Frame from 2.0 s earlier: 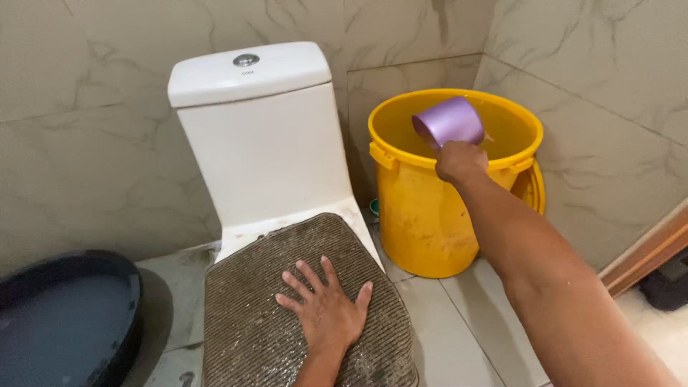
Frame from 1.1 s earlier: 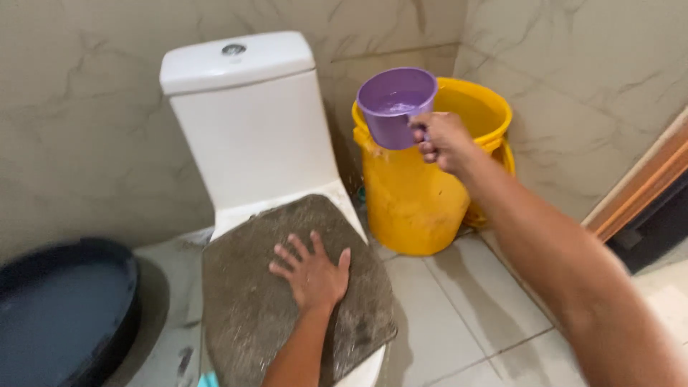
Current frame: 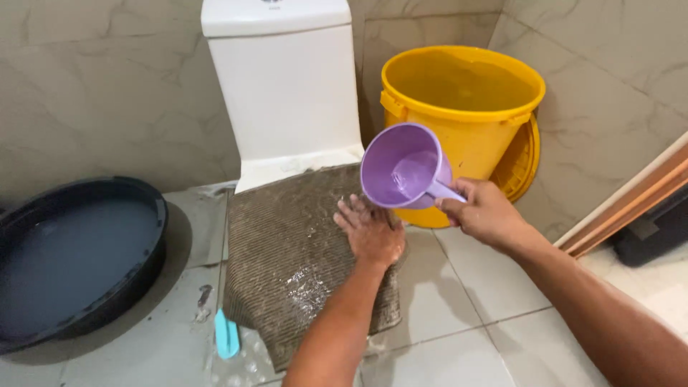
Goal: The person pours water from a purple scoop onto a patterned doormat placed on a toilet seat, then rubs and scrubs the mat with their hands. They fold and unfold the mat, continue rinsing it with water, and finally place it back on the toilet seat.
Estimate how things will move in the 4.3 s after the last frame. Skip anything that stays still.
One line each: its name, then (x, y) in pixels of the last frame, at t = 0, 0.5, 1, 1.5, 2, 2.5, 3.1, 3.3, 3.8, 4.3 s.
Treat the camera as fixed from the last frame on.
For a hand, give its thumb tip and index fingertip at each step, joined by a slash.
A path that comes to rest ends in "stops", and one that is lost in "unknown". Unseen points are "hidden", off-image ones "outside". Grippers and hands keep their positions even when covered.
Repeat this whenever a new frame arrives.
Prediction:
purple plastic scoop: (405, 167) (376, 179) (376, 178) (358, 188) (351, 182) (349, 172) (365, 179) (367, 187) (367, 184) (366, 172)
brown ribbed doormat: (310, 258) (316, 261) (327, 264) (318, 259) (330, 262) (342, 267) (333, 271) (331, 277) (344, 270) (333, 285)
left hand: (401, 220)/(371, 196) (338, 220)/(301, 203) (353, 239)/(332, 209) (352, 218)/(325, 201) (304, 233)/(259, 222) (344, 216)/(326, 198) (327, 219)/(298, 200) (353, 218)/(337, 192) (297, 210)/(267, 193) (352, 220)/(323, 198)
right hand: (440, 206)/(439, 208) (410, 213)/(408, 208) (407, 217)/(407, 214) (390, 234)/(392, 224) (377, 223)/(380, 207) (370, 207)/(369, 208) (393, 222)/(396, 216) (389, 231)/(391, 218) (386, 229)/(387, 223) (379, 217)/(389, 202)

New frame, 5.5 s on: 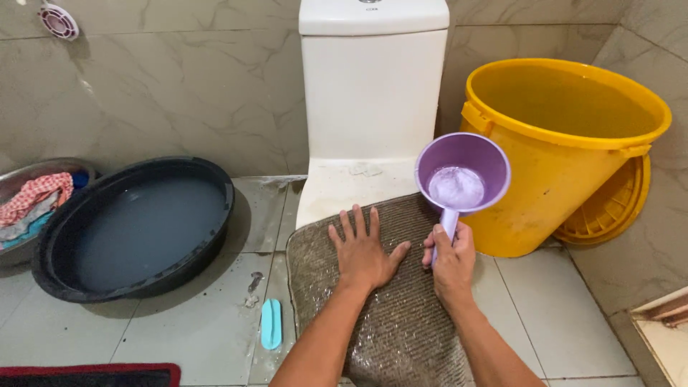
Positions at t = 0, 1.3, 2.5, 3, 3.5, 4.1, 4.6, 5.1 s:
purple plastic scoop: (462, 175) (484, 190) (473, 177) (506, 216) (496, 204) (554, 98) (563, 94) (562, 46)
brown ribbed doormat: (376, 296) (374, 300) (369, 302) (372, 293) (377, 297) (382, 283) (386, 259) (389, 278)
left hand: (409, 245)/(369, 210) (425, 254)/(405, 217) (454, 235)/(421, 200) (445, 239)/(424, 204) (375, 225)/(347, 203) (442, 247)/(423, 218) (447, 236)/(426, 215) (455, 264)/(420, 234)
right hand: (443, 226)/(444, 223) (447, 238)/(452, 236) (462, 250)/(464, 236) (460, 246)/(469, 243) (450, 244)/(462, 240) (524, 160)/(529, 151) (539, 123)/(553, 123) (592, 68)/(590, 79)

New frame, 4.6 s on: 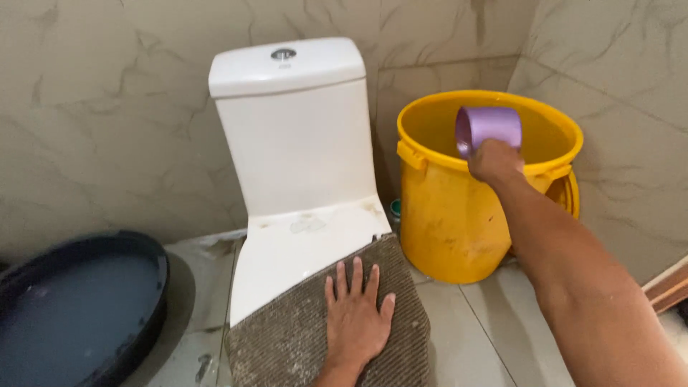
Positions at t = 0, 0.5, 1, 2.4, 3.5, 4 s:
purple plastic scoop: (488, 130) (467, 95) (382, 234) (395, 260) (239, 278) (256, 270)
brown ribbed doormat: (331, 328) (333, 354) (320, 373) (314, 362) (333, 366) (318, 362)
left hand: (391, 294)/(371, 270) (401, 328)/(366, 293) (339, 335)/(320, 287) (390, 319)/(359, 283) (270, 311)/(276, 311) (290, 315)/(225, 316)
right hand: (471, 159)/(484, 157) (498, 114)/(498, 125) (438, 263)/(440, 277) (439, 313)/(435, 315) (283, 347)/(288, 306) (314, 311)/(333, 271)

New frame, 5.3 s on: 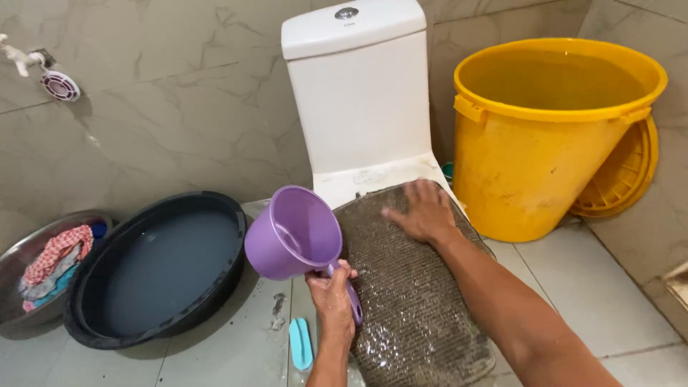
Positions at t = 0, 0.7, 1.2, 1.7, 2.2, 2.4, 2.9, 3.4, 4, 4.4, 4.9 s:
purple plastic scoop: (294, 233) (293, 233) (302, 224) (314, 218) (359, 200) (378, 187) (558, 71) (531, 79) (462, 162) (471, 200) (512, 189)
brown ribbed doormat: (409, 287) (407, 290) (408, 291) (408, 289) (395, 298) (398, 290) (396, 269) (400, 275) (394, 280) (380, 293) (403, 289)
left hand: (345, 264)/(325, 254) (344, 265)/(325, 254) (349, 258)/(333, 255) (356, 252)/(348, 254) (391, 236)/(404, 234) (407, 230)/(409, 238) (452, 265)/(420, 239) (451, 264)/(419, 233) (437, 252)/(429, 231) (434, 241)/(397, 215) (422, 229)/(367, 215)
right hand: (385, 210)/(409, 181) (410, 209)/(437, 194) (376, 272)/(377, 233) (388, 279)/(396, 242) (397, 252)/(390, 247) (429, 225)/(421, 227) (533, 104)/(548, 98) (548, 83)/(551, 92) (511, 191)/(511, 196) (517, 256)/(521, 251) (557, 228)/(556, 231)

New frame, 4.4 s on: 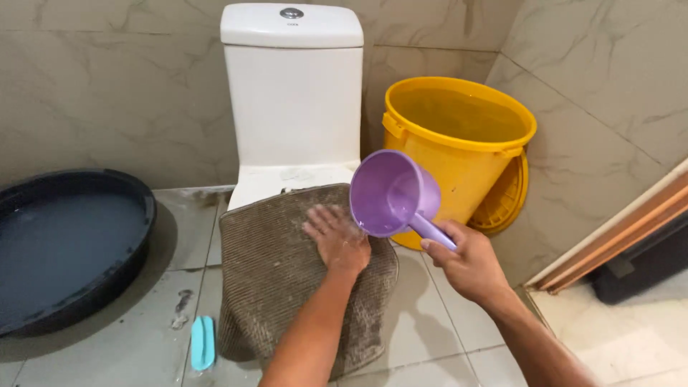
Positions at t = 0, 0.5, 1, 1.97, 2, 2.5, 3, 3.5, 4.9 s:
purple plastic scoop: (393, 195) (429, 189) (426, 184) (400, 200) (401, 202) (418, 193) (399, 196) (383, 195) (371, 160)
brown ribbed doormat: (307, 277) (330, 275) (324, 268) (315, 254) (316, 255) (320, 251) (313, 262) (328, 265) (317, 262)
left hand: (362, 232)/(332, 206) (353, 220)/(304, 204) (385, 242)/(368, 210) (375, 246)/(348, 221) (376, 245)/(347, 218) (382, 252)/(366, 226) (401, 253)/(356, 226) (349, 254)/(302, 233) (344, 250)/(322, 219)
right hand: (425, 245)/(430, 241) (459, 224)/(459, 228) (454, 223)/(453, 225) (431, 246)/(434, 236) (431, 248)/(434, 239) (454, 239)/(456, 237) (436, 242)/(438, 241) (412, 236)/(416, 235) (360, 233)/(360, 232)

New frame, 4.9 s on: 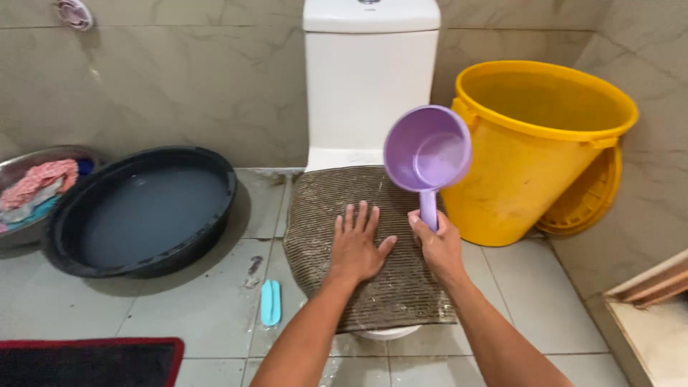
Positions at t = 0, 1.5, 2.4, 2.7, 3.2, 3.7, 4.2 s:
purple plastic scoop: (428, 151) (460, 167) (444, 171) (444, 174) (427, 150) (407, 140) (401, 137)
brown ribbed doormat: (368, 247) (366, 238) (371, 245) (371, 253) (375, 258) stops
left hand: (395, 237)/(374, 206) (418, 252)/(395, 216) (331, 247)/(304, 233) (331, 251)/(314, 233) (329, 266)/(319, 242) (332, 262)/(320, 250) (330, 255)/(315, 242)
right hand: (411, 222)/(411, 222) (423, 220)/(425, 222) (417, 226)/(423, 226) (419, 229)/(423, 232) (426, 169)/(428, 177) (416, 148)/(412, 156) (429, 136)/(409, 149)

